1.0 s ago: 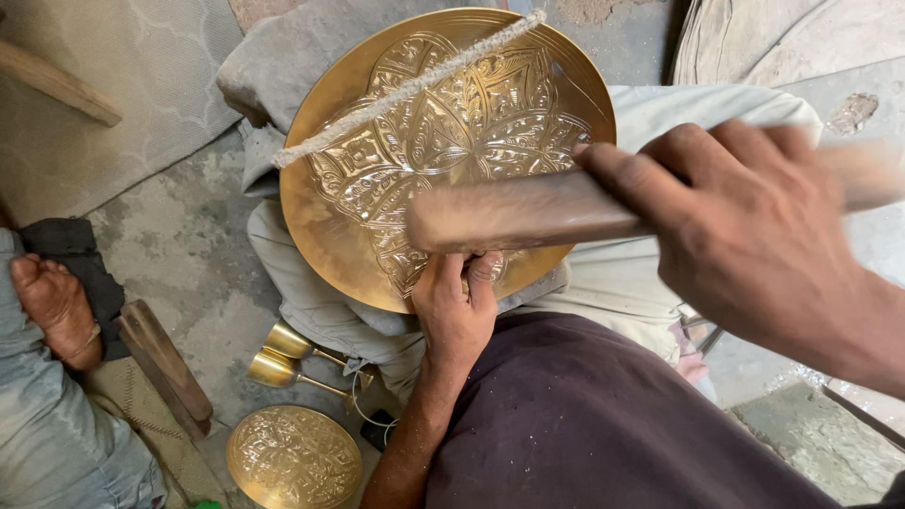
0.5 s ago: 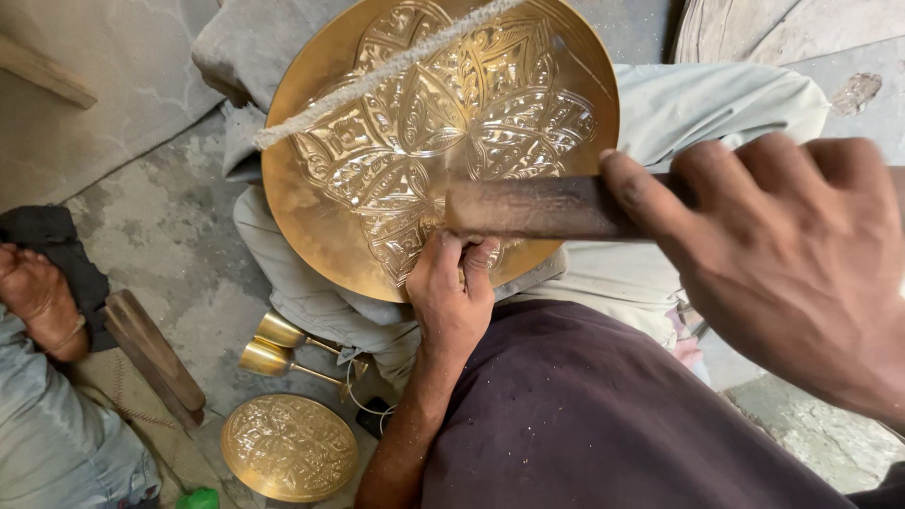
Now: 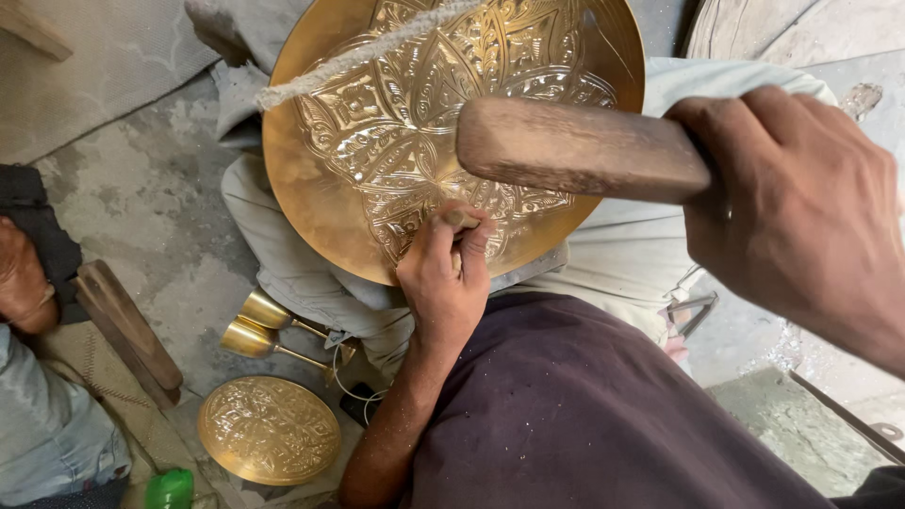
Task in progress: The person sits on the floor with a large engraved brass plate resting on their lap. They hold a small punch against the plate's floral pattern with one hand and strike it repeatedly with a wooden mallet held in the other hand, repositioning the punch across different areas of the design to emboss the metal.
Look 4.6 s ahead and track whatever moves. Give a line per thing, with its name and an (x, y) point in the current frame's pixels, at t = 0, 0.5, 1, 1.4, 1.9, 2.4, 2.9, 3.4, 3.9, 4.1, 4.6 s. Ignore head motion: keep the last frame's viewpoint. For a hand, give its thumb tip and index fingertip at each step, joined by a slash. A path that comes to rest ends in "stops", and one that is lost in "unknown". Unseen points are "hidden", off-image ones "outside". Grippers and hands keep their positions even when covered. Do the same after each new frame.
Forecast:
wooden mallet stick: (636, 153) (598, 104) (615, 80) (627, 77) (614, 90) (655, 120) (664, 122) (632, 163) (688, 200) (690, 203) (677, 131)
small metal punch: (458, 226) (456, 227) (457, 224) (459, 221) (458, 219) (458, 221) (457, 220) hidden hidden hidden (480, 210)
left hand: (484, 223)/(472, 221) (485, 219)/(470, 216) (486, 218)/(470, 212) (484, 216)/(470, 212) (484, 218)/(470, 210) (486, 218)/(473, 215) (485, 219)/(471, 213) (488, 222)/(473, 214) (483, 225)/(466, 203) (479, 224)/(467, 213) (496, 214)/(481, 194)
right hand: (702, 171)/(684, 115) (670, 136)/(628, 67) (664, 117)/(642, 73) (669, 132)/(637, 74) (654, 129)/(629, 65) (669, 115)/(633, 81) (661, 131)/(640, 106) (696, 147)/(655, 124) (701, 186)/(670, 157) (718, 181)/(675, 161) (732, 152)/(718, 93)

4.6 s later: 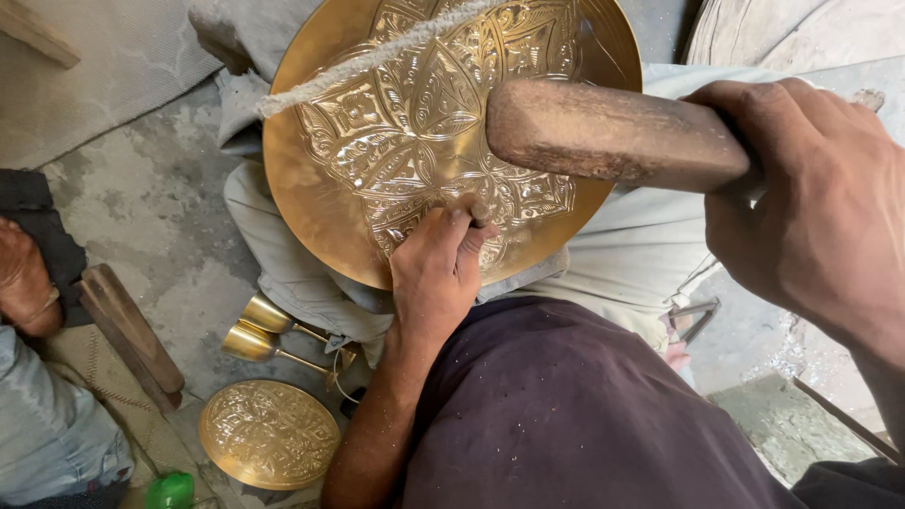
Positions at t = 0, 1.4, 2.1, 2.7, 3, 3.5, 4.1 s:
wooden mallet stick: (672, 139) (684, 166) (660, 165) (644, 189) (647, 182) (678, 173) (672, 259)
small metal punch: (478, 216) (478, 225) (479, 219) hidden hidden hidden (540, 224)
left hand: (494, 220)/(479, 200) (490, 224)/(477, 207) (489, 220)/(484, 201) (462, 250)/(452, 240) (467, 249)/(453, 245) (483, 231)/(467, 221) (512, 220)/(532, 218)
right hand: (727, 159)/(712, 101) (700, 148)/(692, 125) (698, 175)/(685, 133) (662, 169)/(639, 127) (596, 158)/(568, 126) (690, 171)/(666, 135) (683, 262)/(685, 229)

